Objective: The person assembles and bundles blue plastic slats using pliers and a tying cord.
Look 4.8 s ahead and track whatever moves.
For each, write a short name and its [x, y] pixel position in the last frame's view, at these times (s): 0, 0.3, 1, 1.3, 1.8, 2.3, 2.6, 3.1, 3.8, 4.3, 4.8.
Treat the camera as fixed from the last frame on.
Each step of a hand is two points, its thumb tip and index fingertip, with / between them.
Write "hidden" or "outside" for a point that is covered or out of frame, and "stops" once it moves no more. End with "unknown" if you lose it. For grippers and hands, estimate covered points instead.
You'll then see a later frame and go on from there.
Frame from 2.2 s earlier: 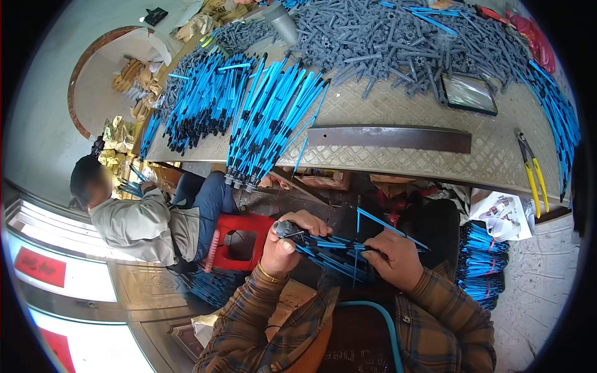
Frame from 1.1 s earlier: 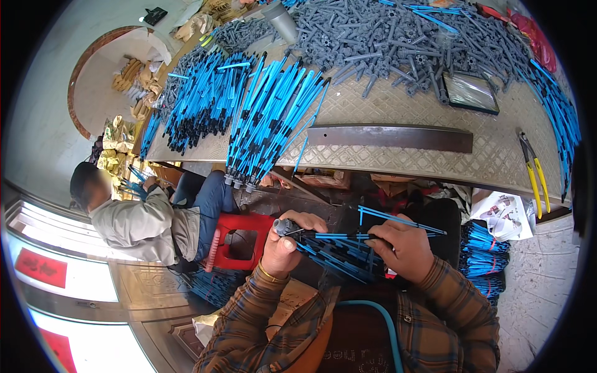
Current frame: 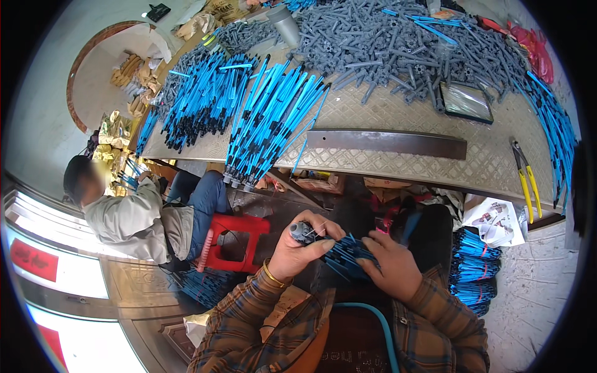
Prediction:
blue rib bundle with gray hub: [338, 250] [339, 241] [345, 235] [348, 231] [348, 224] [352, 225] [350, 230] [349, 228] [351, 234] [348, 235] [350, 230]
yellow-handled pliers: [524, 173] [524, 173] [524, 173] [524, 173] [524, 167] [461, 232] [409, 249] [408, 245] [408, 247] [399, 262] [397, 261]
left hand: [333, 247]/[323, 233] [356, 253]/[348, 235] [362, 248]/[355, 228] [364, 244]/[359, 226] [367, 228]/[359, 212] [367, 235]/[361, 220] [366, 247]/[360, 225] [365, 247]/[362, 224] [365, 254]/[368, 229] [364, 262]/[373, 233] [362, 267]/[376, 237]
right hand: [363, 260]/[367, 246] [358, 255]/[362, 234] [370, 244]/[365, 228] [375, 241]/[370, 229] [521, 179]/[527, 170] [461, 249]/[461, 239] [416, 276]/[405, 263] [415, 272]/[411, 263] [415, 272]/[407, 264] [408, 277]/[404, 286] [409, 291]/[394, 290]

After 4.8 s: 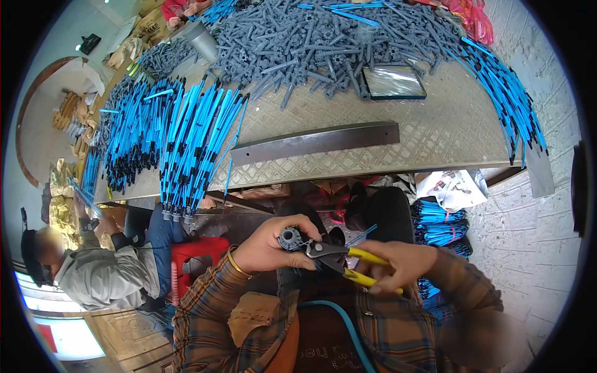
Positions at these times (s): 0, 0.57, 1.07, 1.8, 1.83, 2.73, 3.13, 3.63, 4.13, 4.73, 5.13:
blue rib bundle with gray hub: [293, 241] [295, 240] [297, 237] [302, 235] [306, 237] [302, 229] [306, 236] [305, 242] [301, 246] [299, 246] [304, 232]
yellow-handled pliers: [349, 261] [346, 265] [350, 261] [357, 256] [357, 258] [352, 246] [344, 269] [355, 263] [352, 269] [345, 275] [368, 253]
left hand: [314, 274]/[322, 241] [312, 274]/[320, 240] [316, 272]/[326, 233] [322, 268]/[325, 236] [323, 271]/[328, 238] [321, 268]/[329, 232] [318, 277]/[333, 240] [319, 278]/[336, 244] [316, 283]/[337, 247] [310, 282]/[332, 251] [326, 267]/[334, 239]
right hand: [369, 287]/[355, 286] [368, 289]/[353, 291] [375, 278]/[365, 286] [373, 274]/[371, 261] [375, 276]/[369, 273] [369, 271]/[360, 237] [356, 280]/[352, 288] [373, 268]/[375, 282] [369, 273]/[365, 288] [355, 279]/[353, 292] [370, 261]/[374, 262]

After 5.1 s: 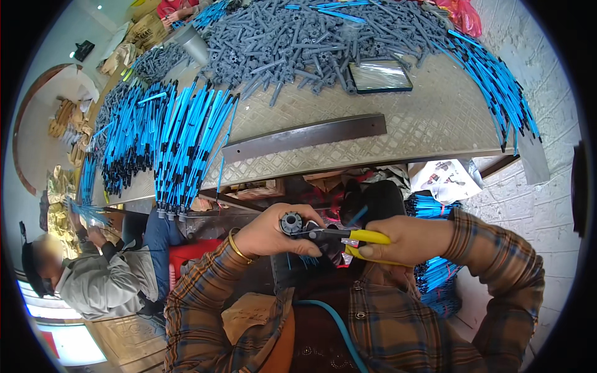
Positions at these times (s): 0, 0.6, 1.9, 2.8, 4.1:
blue rib bundle with gray hub: [293, 226] [281, 234] [283, 239] [279, 248] [300, 255]
yellow-handled pliers: [352, 241] [433, 191] [462, 134] [460, 133] [341, 253]
left hand: [316, 260]/[323, 232] [308, 251]/[317, 220] [297, 259]/[300, 239] [291, 268]/[289, 252] [313, 272]/[316, 244]
right hand: [359, 252]/[365, 254] [436, 209]/[449, 198] [312, 248]/[307, 240] [464, 144]/[468, 133] [370, 272]/[369, 255]

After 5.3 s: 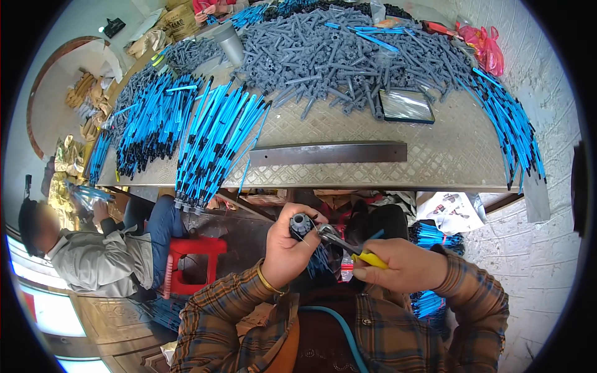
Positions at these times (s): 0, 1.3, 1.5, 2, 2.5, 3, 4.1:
blue rib bundle with gray hub: [306, 233] [299, 246] [304, 246] [313, 249] [318, 251] [318, 255] [307, 241]
yellow-handled pliers: [357, 252] [476, 171] stops
left hand: [319, 233]/[316, 217] [301, 231]/[299, 212] [305, 232]/[304, 211] [313, 237]/[313, 213] [315, 244]/[310, 224] [317, 248]/[314, 229] [318, 252]/[314, 227]
right hand: [359, 277]/[365, 267] [307, 235]/[300, 216] [310, 233]/[305, 217] [318, 236]/[316, 224] [327, 234]/[319, 229] [333, 244]/[324, 243] [321, 246]/[311, 224]

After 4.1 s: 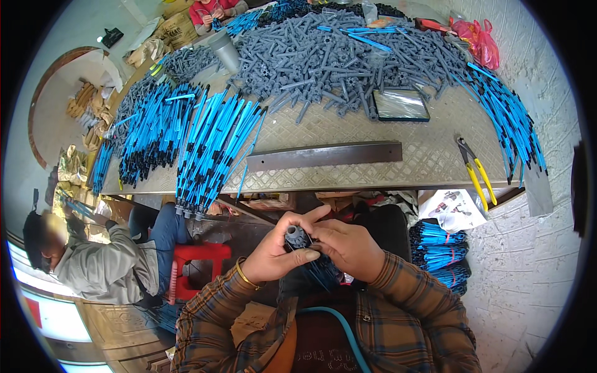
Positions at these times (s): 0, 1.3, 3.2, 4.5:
left hand: [315, 255]/[310, 230] [315, 256]/[310, 230] [310, 258]/[304, 235] [306, 247]/[298, 225]

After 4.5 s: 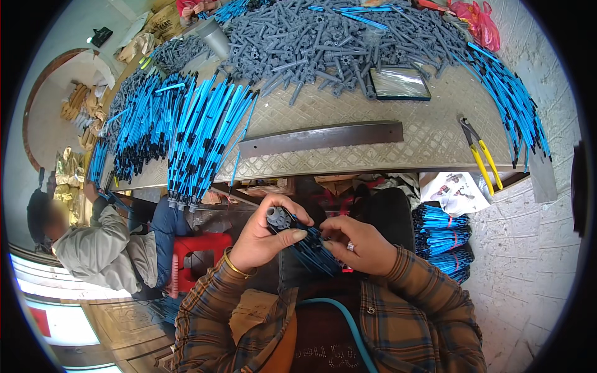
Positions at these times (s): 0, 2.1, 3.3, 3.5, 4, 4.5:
blue rib bundle with gray hub: [306, 242] [295, 240] [296, 237] [296, 236] [290, 241] [288, 239]
left hand: [303, 235]/[294, 213] [295, 237]/[289, 214] [297, 245]/[292, 221] [299, 244]/[292, 223] [305, 253]/[294, 232] [306, 249]/[296, 234]
right hand: [328, 247]/[324, 233] [311, 241]/[306, 229] [313, 245]/[306, 232] [312, 243]/[307, 232] [312, 251]/[307, 239] [315, 252]/[306, 238]

